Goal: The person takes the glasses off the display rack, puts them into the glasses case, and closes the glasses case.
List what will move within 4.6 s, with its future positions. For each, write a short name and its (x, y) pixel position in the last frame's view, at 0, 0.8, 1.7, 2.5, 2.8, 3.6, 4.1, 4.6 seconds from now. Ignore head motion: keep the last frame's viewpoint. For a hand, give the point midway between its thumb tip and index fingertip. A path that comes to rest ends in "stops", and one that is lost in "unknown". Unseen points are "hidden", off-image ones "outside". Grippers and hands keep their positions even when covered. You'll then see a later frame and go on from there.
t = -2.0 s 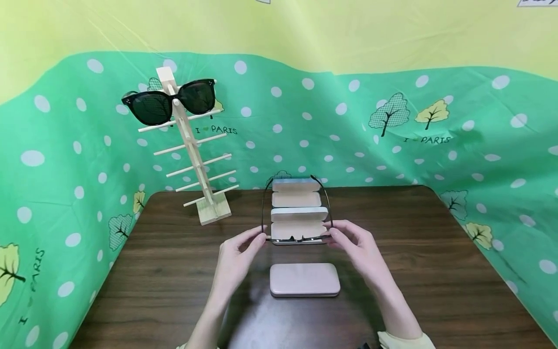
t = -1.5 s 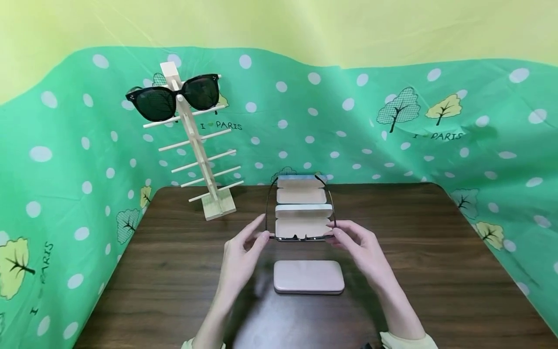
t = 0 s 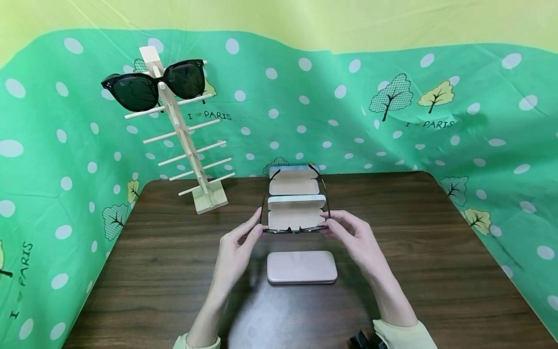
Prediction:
left hand: (269, 218) (275, 223) (278, 226) (281, 228) (282, 228) (283, 231) (283, 232) (279, 230)

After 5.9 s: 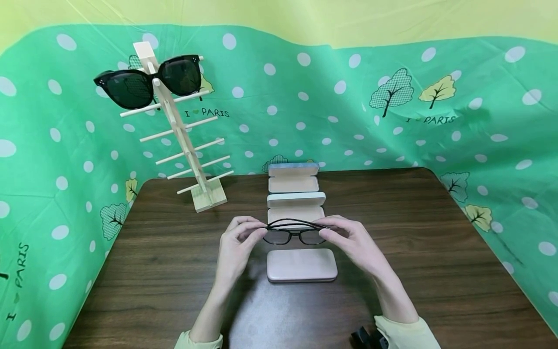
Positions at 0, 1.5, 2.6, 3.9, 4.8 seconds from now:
thin black-framed clear eyeglasses: (295, 234) (296, 237) (299, 225) (296, 214) (296, 214)
left hand: (274, 229) (275, 234) (280, 224) (280, 213) (281, 213)
right hand: (325, 229) (328, 233) (331, 221) (325, 210) (327, 210)

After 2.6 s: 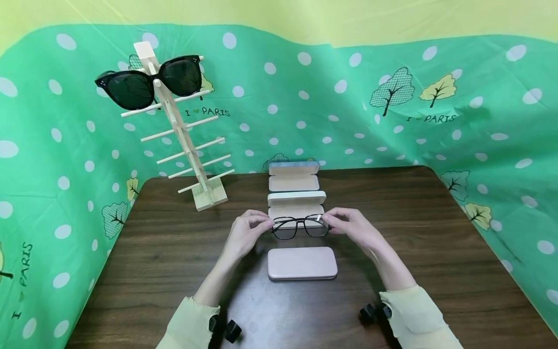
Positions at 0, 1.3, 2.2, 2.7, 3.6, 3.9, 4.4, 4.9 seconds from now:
thin black-framed clear eyeglasses: (300, 224) (296, 213) stops
left hand: (281, 223) (280, 212) (281, 211) (281, 211) (281, 212) (281, 212) (276, 206) (275, 201)
right hand: (331, 219) (326, 209) (327, 209) (327, 209) (329, 211) (330, 211) (331, 206) (333, 196)

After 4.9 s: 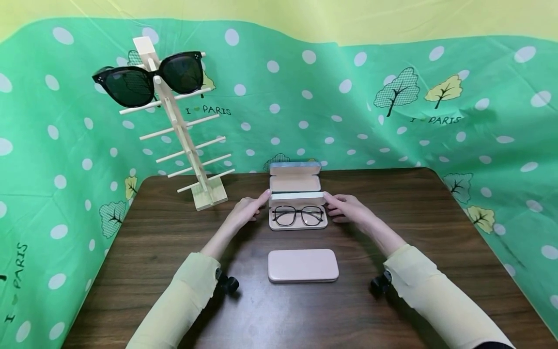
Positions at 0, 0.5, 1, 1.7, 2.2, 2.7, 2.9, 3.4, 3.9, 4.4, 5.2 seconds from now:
left hand: (276, 202) (280, 201) (280, 203) (280, 206) (285, 207) (285, 207) (285, 206) (284, 207) (285, 208) stops
right hand: (335, 198) (333, 197) (330, 198) (330, 200) (330, 200) (328, 204) (327, 207) (328, 208) stops

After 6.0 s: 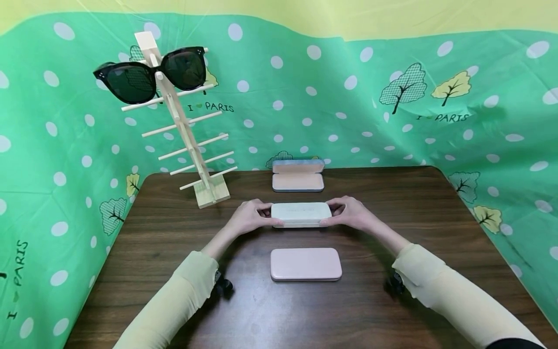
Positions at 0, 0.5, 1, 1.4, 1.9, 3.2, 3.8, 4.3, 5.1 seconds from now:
left hand: (285, 214) (285, 218) (285, 220) (285, 220) (284, 216) (265, 203) (237, 188) (207, 171) (121, 119)
right hand: (331, 215) (331, 220) (331, 220) (332, 220) (333, 217) (340, 186) (320, 161) (301, 137) (263, 85)

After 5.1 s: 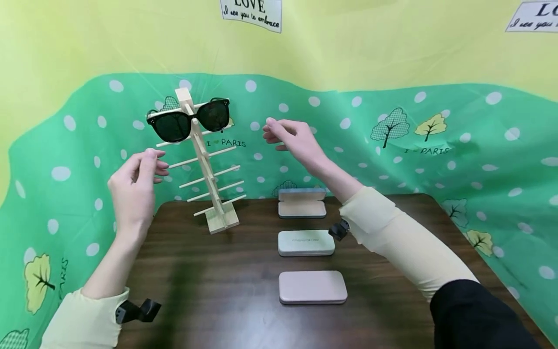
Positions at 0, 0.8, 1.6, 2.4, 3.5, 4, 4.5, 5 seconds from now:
black sunglasses: (193, 118) (193, 118) (192, 119) (192, 115) (228, 127) (263, 147) (287, 173) (296, 198)
left hand: (165, 151) (150, 127) (156, 121) (155, 118) (194, 124) (232, 144) (259, 172) (269, 196)
right hand: (273, 125) (248, 103) (231, 102) (234, 97) (278, 110) (308, 133) (332, 162) (340, 190)

